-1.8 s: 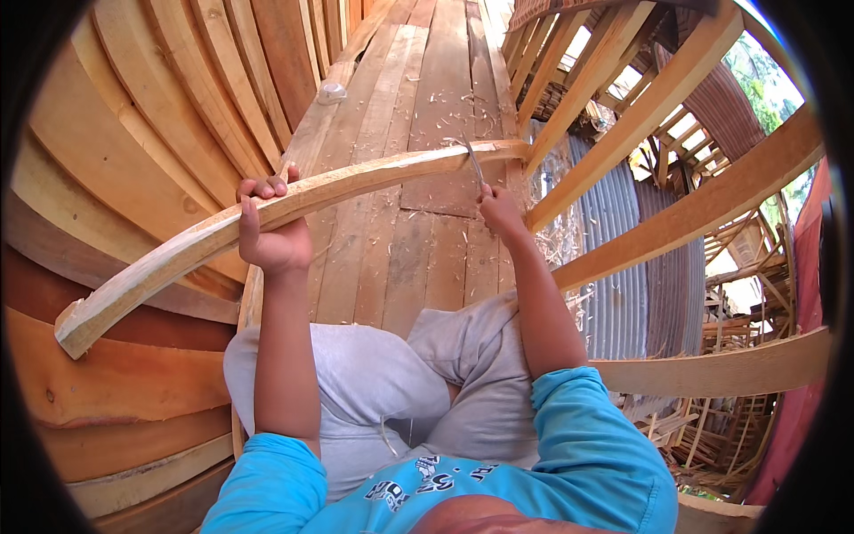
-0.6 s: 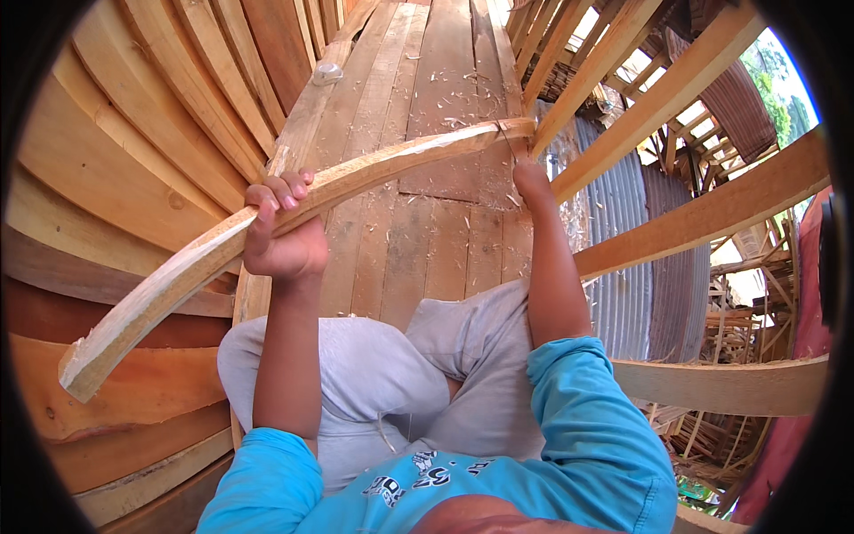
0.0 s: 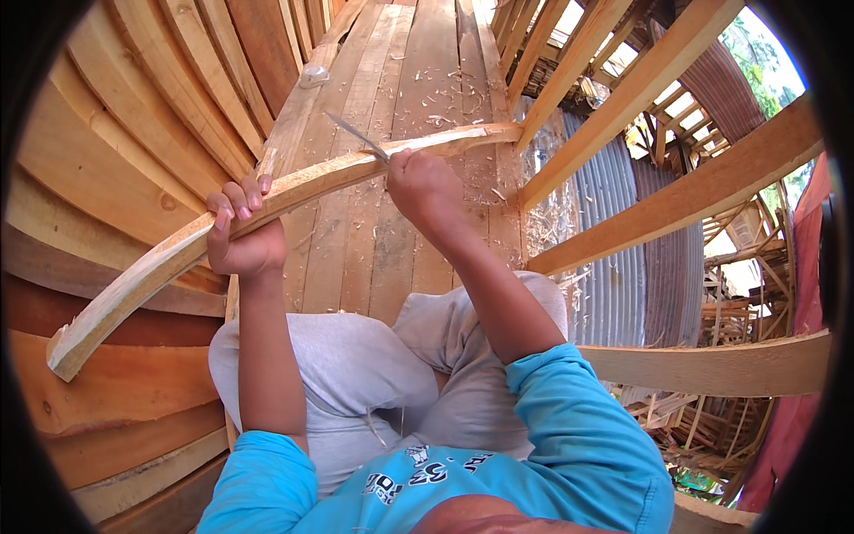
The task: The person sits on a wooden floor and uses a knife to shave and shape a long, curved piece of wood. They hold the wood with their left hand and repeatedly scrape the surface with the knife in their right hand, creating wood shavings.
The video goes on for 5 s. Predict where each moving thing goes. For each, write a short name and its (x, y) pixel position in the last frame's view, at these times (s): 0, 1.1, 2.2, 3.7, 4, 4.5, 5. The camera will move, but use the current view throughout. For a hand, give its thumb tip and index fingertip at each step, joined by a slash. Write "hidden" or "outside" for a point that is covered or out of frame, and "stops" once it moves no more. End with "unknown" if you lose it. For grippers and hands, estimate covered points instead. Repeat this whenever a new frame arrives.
metal knife: (367, 142) (410, 128) (454, 135) (415, 141) (465, 136) (422, 144) (407, 137)
left hand: (220, 217)/(226, 221) (232, 206)/(237, 211) (237, 206)/(242, 211) (224, 205)/(230, 216) (228, 200)/(235, 211) unknown
right hand: (411, 151)/(416, 176) (437, 147)/(438, 170) (473, 137)/(471, 160) (442, 144)/(444, 168) (479, 140)/(476, 159) (444, 144)/(446, 170) (443, 146)/(447, 170)

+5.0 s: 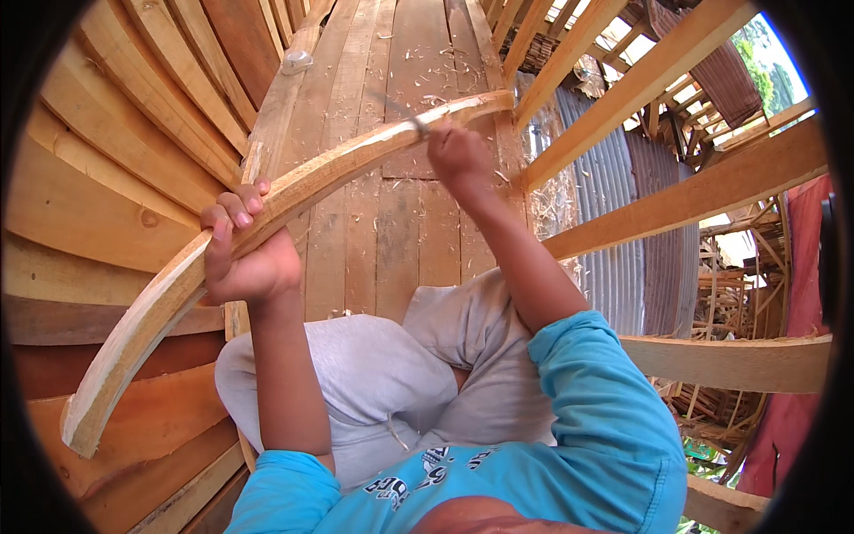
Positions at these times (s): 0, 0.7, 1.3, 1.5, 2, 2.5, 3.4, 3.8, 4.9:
long curved piece of wood: (283, 199) (277, 200) (285, 197) (275, 199) (283, 197) (268, 200) (302, 192) (293, 199) (283, 208)
metal knife: (411, 120) (394, 123) (475, 117) (420, 117) (486, 110) (443, 119) (496, 127) (503, 127) (460, 132)
left hand: (220, 226)/(227, 234) (211, 223)/(218, 231) (217, 217)/(223, 223) (213, 227)/(219, 230) (221, 242)/(224, 243) (198, 256)/(200, 258) (207, 255)/(210, 251) (213, 246)/(216, 245) (218, 246)/(222, 241)
right hand: (452, 130)/(455, 154) (447, 126)/(448, 151) (486, 123)/(482, 143) (466, 121)/(468, 142) (502, 122)/(500, 138) (475, 122)/(477, 140) (505, 135)/(506, 158) (514, 132)/(509, 149) (481, 140)/(480, 153)

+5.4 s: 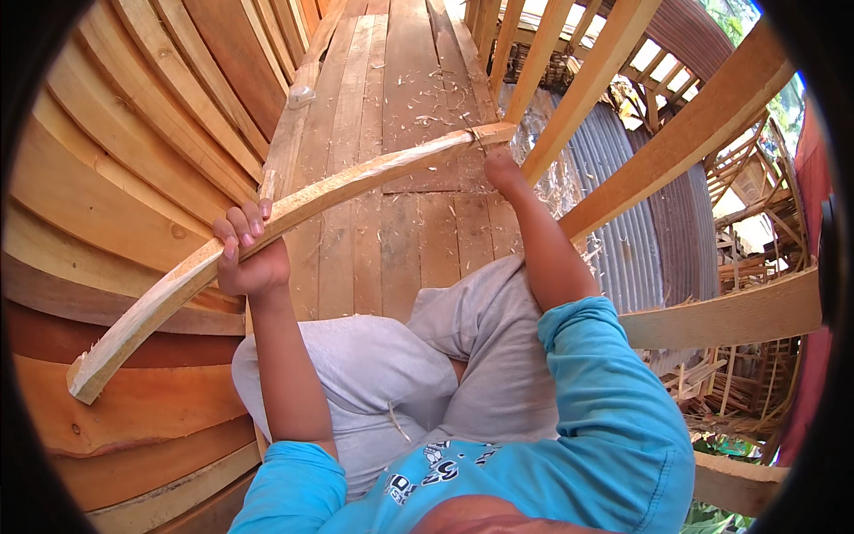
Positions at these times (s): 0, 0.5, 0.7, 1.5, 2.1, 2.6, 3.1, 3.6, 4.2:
metal knife: (475, 138) (430, 146) (435, 147) (409, 154) (388, 155) (416, 153) (455, 142) (475, 138) (472, 141)
right hand: (486, 149)/(487, 159) (459, 148)/(462, 166) (458, 148)/(460, 163) (430, 153)/(434, 171) (433, 153)/(437, 170) (438, 150)/(445, 169) (457, 142)/(462, 163) (483, 141)/(486, 158) (478, 143)/(480, 159)

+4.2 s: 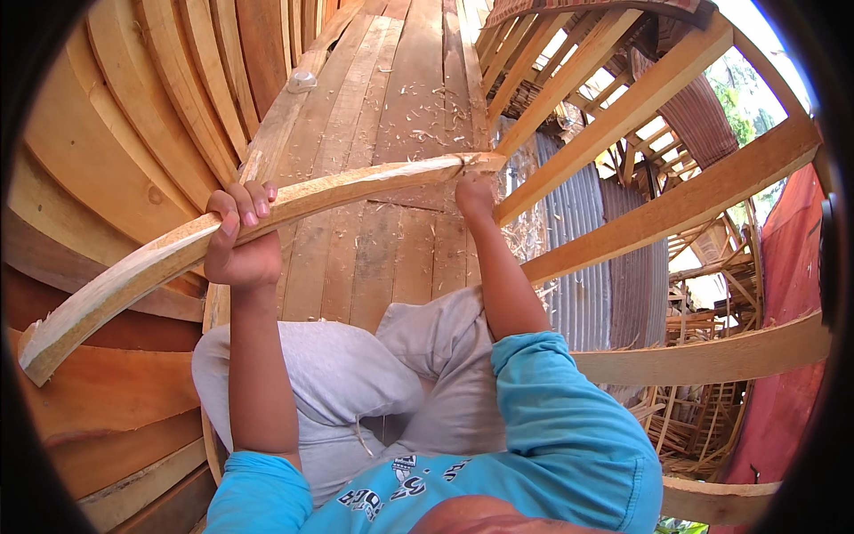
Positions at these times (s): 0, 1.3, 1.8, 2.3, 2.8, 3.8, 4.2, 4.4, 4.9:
long curved piece of wood: (283, 204) (280, 205) (274, 207) (273, 205) (290, 200) (299, 197) (297, 197) (299, 198) (288, 200)
metal knife: (462, 164) (471, 162) (472, 160) (461, 154) (490, 153) (479, 174) (464, 202) (509, 144) (483, 152)
right hand: (468, 168)/(465, 183) (483, 167)/(482, 182) (485, 159)/(492, 178) (488, 153)/(500, 168) (497, 144)/(494, 161) (476, 154)/(479, 175) (443, 157)/(456, 182) (516, 145)/(488, 152) (480, 159)/(478, 155)

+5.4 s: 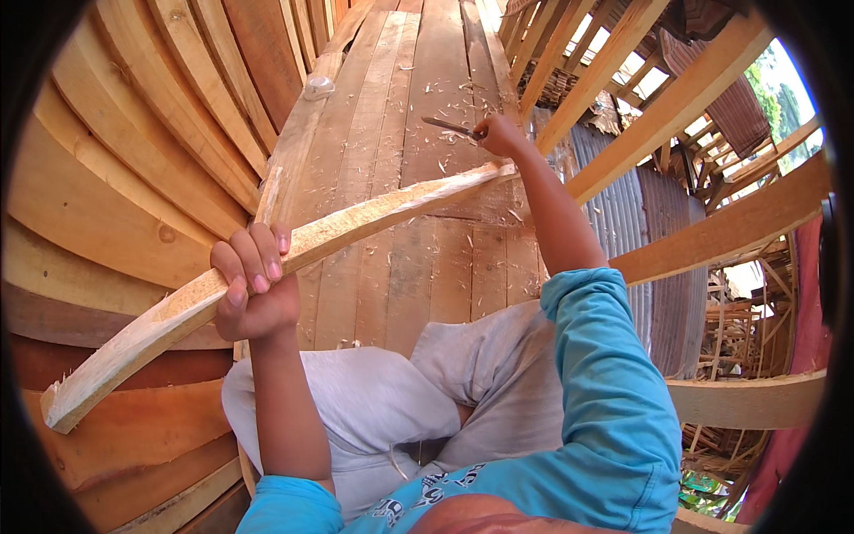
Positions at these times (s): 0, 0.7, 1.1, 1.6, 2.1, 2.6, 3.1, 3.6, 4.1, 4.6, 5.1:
long curved piece of wood: (304, 244) (365, 225) (357, 225) (340, 235) (262, 303) (264, 252) (316, 239) (301, 224) (303, 228) (309, 243) (330, 258)
metal knife: (455, 128) (483, 115) (527, 127) (527, 140) (526, 162) (488, 163) (485, 154) (476, 169) (407, 162) (385, 185) (500, 162)
left hand: (238, 289)/(239, 286) (309, 268)/(301, 264) (299, 258)/(295, 259) (288, 250)/(289, 247) (189, 346)/(198, 326) (185, 303)/(190, 292) (239, 299)/(239, 281) (212, 260)/(211, 242) (226, 256)/(222, 264) (250, 302)/(238, 297) (289, 345)/(260, 325)
right hand: (482, 143)/(476, 133) (501, 131)/(500, 125) (517, 141)/(523, 138) (525, 151)/(530, 149) (532, 156)/(523, 173) (493, 194)/(494, 197) (487, 183)/(488, 186) (476, 182)/(481, 177) (434, 190)/(436, 195) (437, 190)/(436, 222) (519, 185)/(514, 195)

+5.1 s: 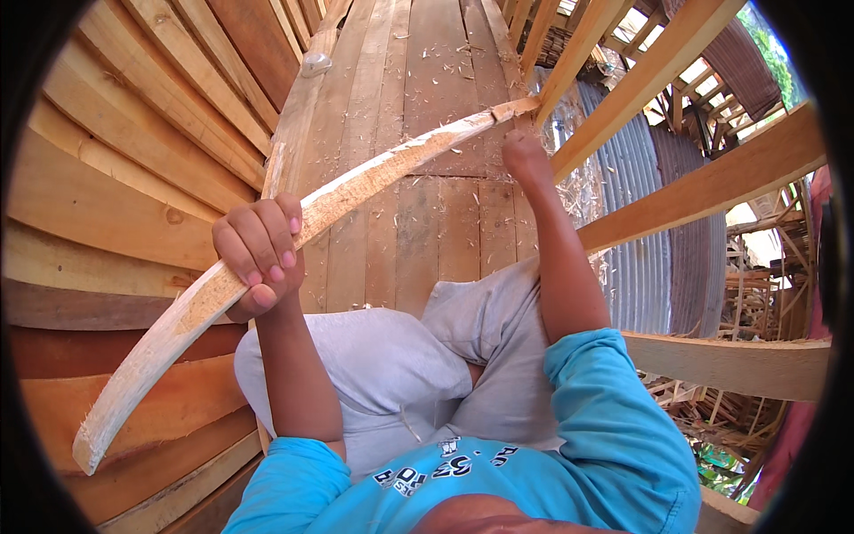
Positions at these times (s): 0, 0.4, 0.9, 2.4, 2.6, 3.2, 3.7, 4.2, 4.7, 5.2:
long curved piece of wood: (312, 214) (296, 202) (284, 225) (283, 219) (278, 223) (281, 216) (280, 214) (281, 215) (280, 216) (272, 220)
metal knife: (496, 117) (381, 145) (515, 126) (451, 115) (450, 111) (438, 112) (443, 116) (437, 113) (437, 108) (385, 131)
left hand: (275, 298)/(252, 284) (239, 269)/(229, 268) (230, 296)/(218, 281) (224, 268)/(208, 263) (231, 270)/(209, 261) (221, 260)/(201, 250) (214, 246)/(202, 250) stops
right hand: (517, 139)/(514, 150) (431, 145)/(436, 171) (525, 144)/(530, 157) (465, 126)/(458, 154) (466, 128)/(467, 160) (448, 126)/(460, 160) (451, 139)/(458, 162) (455, 133)/(460, 164) (439, 131)/(448, 164) (411, 153)/(425, 183)

